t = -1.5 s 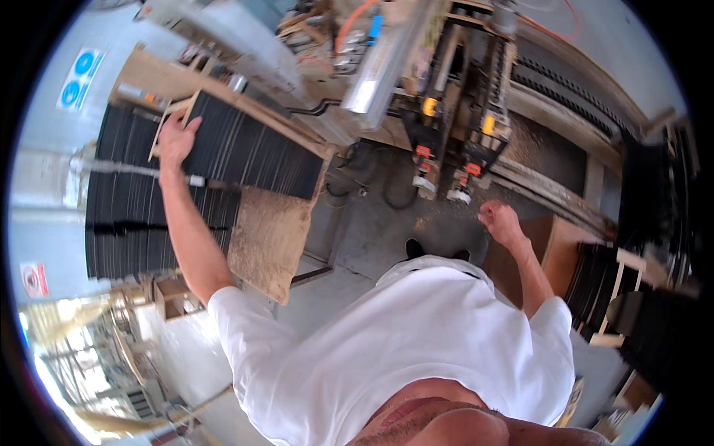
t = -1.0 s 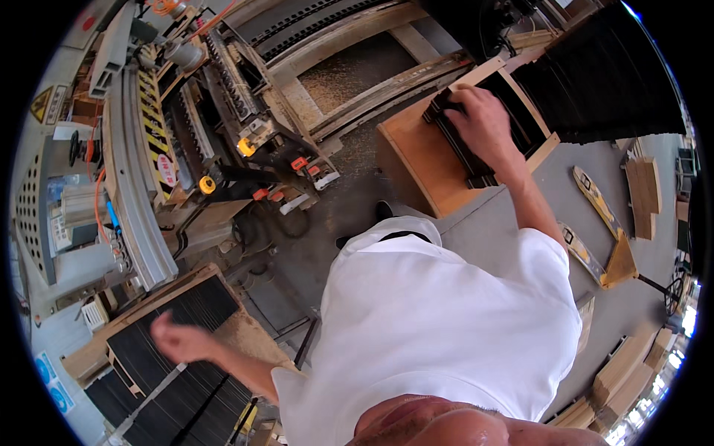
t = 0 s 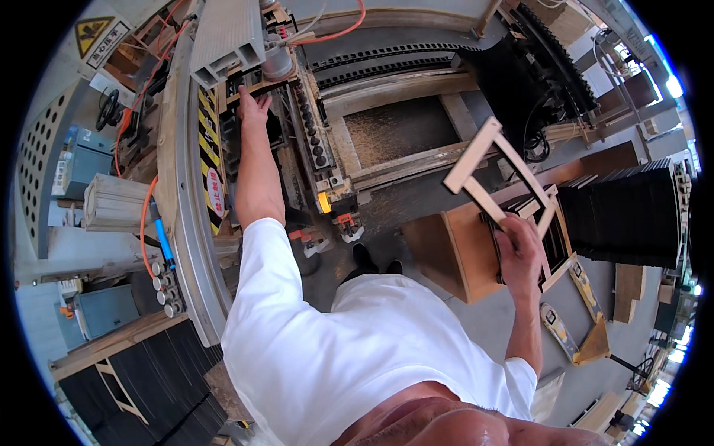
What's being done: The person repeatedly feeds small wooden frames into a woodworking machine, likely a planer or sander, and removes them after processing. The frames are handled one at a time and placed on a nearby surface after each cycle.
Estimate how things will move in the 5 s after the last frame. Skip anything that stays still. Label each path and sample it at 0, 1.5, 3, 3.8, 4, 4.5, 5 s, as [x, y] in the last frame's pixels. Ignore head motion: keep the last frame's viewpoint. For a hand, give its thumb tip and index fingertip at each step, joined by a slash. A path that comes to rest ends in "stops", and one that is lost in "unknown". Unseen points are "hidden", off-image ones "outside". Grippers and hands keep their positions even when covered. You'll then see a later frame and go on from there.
small wooden frame: [259, 87] [292, 259] [292, 288] [278, 314] [253, 342] [156, 433] [114, 371]
small wooden frame: [502, 184] [264, 111] [254, 75] [256, 63] [251, 60] [229, 74] [255, 74]
left hand: [247, 87]/[253, 97] [294, 289]/[289, 275] [291, 304]/[289, 299] [285, 329]/[280, 324] [268, 368]/[261, 362] outside [115, 396]/[123, 392]
right hand: [503, 235]/[506, 222] [274, 125]/[267, 121] [255, 87]/[248, 88] [253, 83]/[249, 85] [255, 84]/[253, 83] [224, 120]/[222, 110] [329, 247]/[325, 241]

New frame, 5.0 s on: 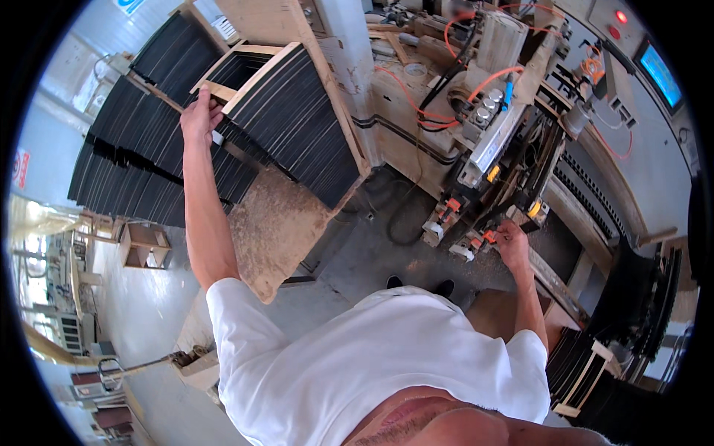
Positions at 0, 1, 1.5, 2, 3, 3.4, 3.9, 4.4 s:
small wooden frame: [245, 76] [266, 64] stops
small wooden frame: [554, 100] [554, 100] [554, 100] [543, 99] [535, 157] [530, 171] [490, 215] [451, 221]
small wooden frame: [585, 379] [585, 379] [587, 374] [603, 359] [555, 149] [549, 134] [544, 124] [550, 104]
left hand: [204, 88]/[211, 100] [268, 71]/[244, 61] [514, 214]/[513, 210] [537, 108]/[530, 116] [525, 163]/[528, 156] [510, 181]/[509, 173] [460, 232]/[461, 222] [419, 230]/[419, 224]
right hand: [498, 234]/[500, 227] [552, 301]/[557, 299] [569, 380]/[576, 379] [581, 376]/[589, 373] [545, 172]/[549, 166] [540, 151]/[542, 145] [534, 136]/[533, 129] [538, 111]/[536, 108]

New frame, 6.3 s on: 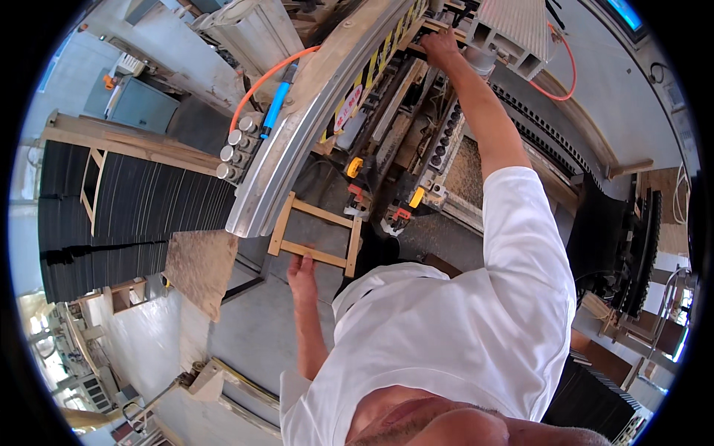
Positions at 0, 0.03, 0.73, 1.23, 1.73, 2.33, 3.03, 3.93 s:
small wooden frame: [316, 234] [314, 233] [165, 286] [95, 184] [88, 192] stops
small wooden frame: [442, 39] [440, 38] [442, 33] [441, 42] [441, 42] [441, 42] [441, 42] [436, 63]
small wooden frame: [524, 373] [524, 373] [524, 373] [524, 373] [524, 373] [524, 378] [551, 368] [540, 244]
left hand: [308, 255]/[307, 246] [306, 255]/[305, 246] [163, 315]/[159, 299] [79, 206]/[84, 201] [97, 257]/[101, 239] [345, 252]/[352, 252] [397, 134]/[401, 136] [422, 64]/[415, 71]
right hand: [430, 57]/[426, 42] [430, 57]/[426, 42] [433, 55]/[435, 39] [367, 181]/[369, 167] [389, 259]/[394, 249] [512, 354]/[522, 356] [529, 373]/[536, 373] [516, 281]/[523, 275]

